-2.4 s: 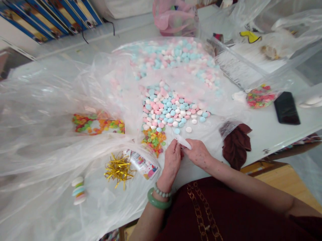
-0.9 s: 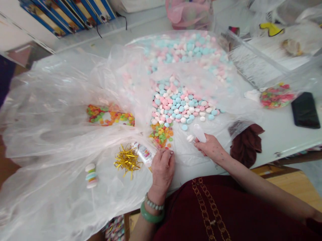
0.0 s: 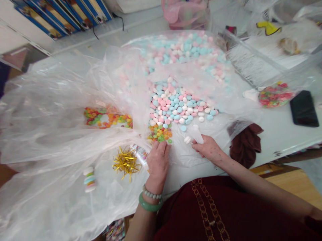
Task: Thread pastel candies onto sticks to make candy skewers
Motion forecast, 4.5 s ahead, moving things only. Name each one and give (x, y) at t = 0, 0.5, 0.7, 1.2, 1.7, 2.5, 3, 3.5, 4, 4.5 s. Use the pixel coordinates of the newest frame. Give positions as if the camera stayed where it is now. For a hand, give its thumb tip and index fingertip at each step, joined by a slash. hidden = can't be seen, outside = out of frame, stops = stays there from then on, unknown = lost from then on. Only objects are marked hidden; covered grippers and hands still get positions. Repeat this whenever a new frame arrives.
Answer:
bundle of white sticks: (197, 135) (195, 141) (192, 148) (190, 154) (190, 146) (221, 127) (222, 125) (222, 126) (195, 146) (192, 148)
candy skewer with white base marshmallow: (187, 140) (185, 144) (180, 152) (180, 155) (184, 150) (208, 125) (210, 123) (208, 125) (184, 148) (182, 151)
left hand: (168, 145)/(167, 147) (167, 145)/(167, 148) (168, 143)/(168, 147) (171, 147)/(168, 151) (184, 144)/(182, 149) (198, 127)/(199, 122) (193, 127)/(195, 123) (192, 130)/(195, 122) (171, 139)/(171, 134) (170, 143)/(170, 136)
right hand: (194, 147)/(193, 145) (192, 151)/(192, 150) (190, 157)/(189, 158) (188, 157)/(190, 162) (188, 151)/(189, 155) (210, 131)/(212, 131) (211, 130)/(213, 130) (210, 132)/(211, 132) (191, 151)/(190, 155) (187, 153)/(187, 156)

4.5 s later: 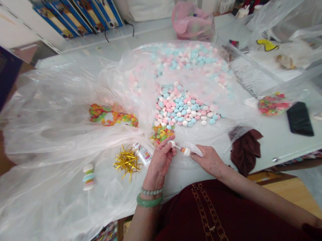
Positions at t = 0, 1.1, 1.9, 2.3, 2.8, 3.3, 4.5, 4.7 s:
bundle of white sticks: (195, 149) (187, 146) (199, 141) (201, 141) (199, 140) (197, 149) (193, 148) (196, 148)
candy skewer with white base marshmallow: (185, 151) hidden (189, 144) (190, 144) (189, 144) (185, 150) (184, 149) (182, 146)
pale blue and white marshmallow: (172, 143) hidden (185, 141) (186, 141) (186, 141) (181, 147) (181, 147) (179, 144)
left hand: (174, 143)/(174, 136) (184, 148)/(188, 147) (170, 140)/(169, 141) (172, 147)/(173, 149) (169, 145)/(170, 146) (174, 144)/(172, 146) (181, 144)/(179, 146) (177, 140)/(178, 140)
right hand: (190, 154)/(189, 157) (188, 152)/(187, 156) (194, 149)/(196, 151) (196, 149)/(197, 151) (195, 150)/(197, 151) (192, 154)/(195, 158) (189, 151)/(190, 156) (193, 155)/(192, 156)

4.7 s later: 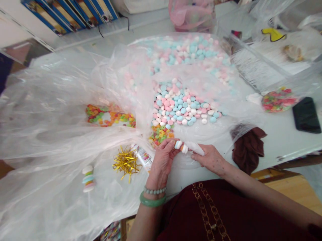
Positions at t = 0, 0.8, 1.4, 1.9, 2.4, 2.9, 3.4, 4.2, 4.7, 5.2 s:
bundle of white sticks: (196, 148) (208, 139) (219, 131) (222, 131) (217, 136) (197, 154) (193, 153) (185, 149) (176, 164) (111, 182)
candy skewer with white base marshmallow: (182, 147) (195, 140) (204, 130) (206, 127) (200, 133) (182, 154) (177, 153) (177, 151) (163, 167) (98, 179)
pale blue and white marshmallow: (178, 145) (193, 138) (202, 127) (204, 124) (198, 131) (179, 152) (176, 151) (175, 149) (161, 165) (95, 179)
blue marshmallow: hidden hidden hidden hidden hidden (166, 143) (166, 147) (161, 154) (158, 158) (92, 174)
right hand: (193, 155)/(192, 156) (203, 148)/(204, 148) (210, 139)/(211, 139) (212, 136)/(214, 136) (207, 143)/(209, 142) (192, 160)/(194, 163) (188, 160)/(189, 163) (183, 156)/(184, 159) (170, 179)/(174, 179) (98, 201)/(102, 192)

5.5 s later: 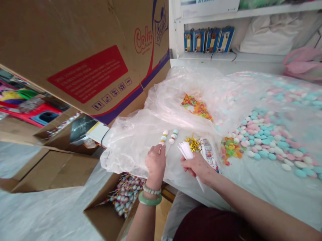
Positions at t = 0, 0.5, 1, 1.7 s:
bundle of white sticks: (188, 155) (238, 162) (239, 172) (277, 181)
left hand: (163, 147)/(162, 148) (162, 149)/(161, 151) (236, 169)/(231, 173) (253, 160)/(249, 167)
right hand: (181, 164)/(181, 162) (227, 168)/(225, 168) (234, 184)/(232, 184) (264, 182)/(261, 181)

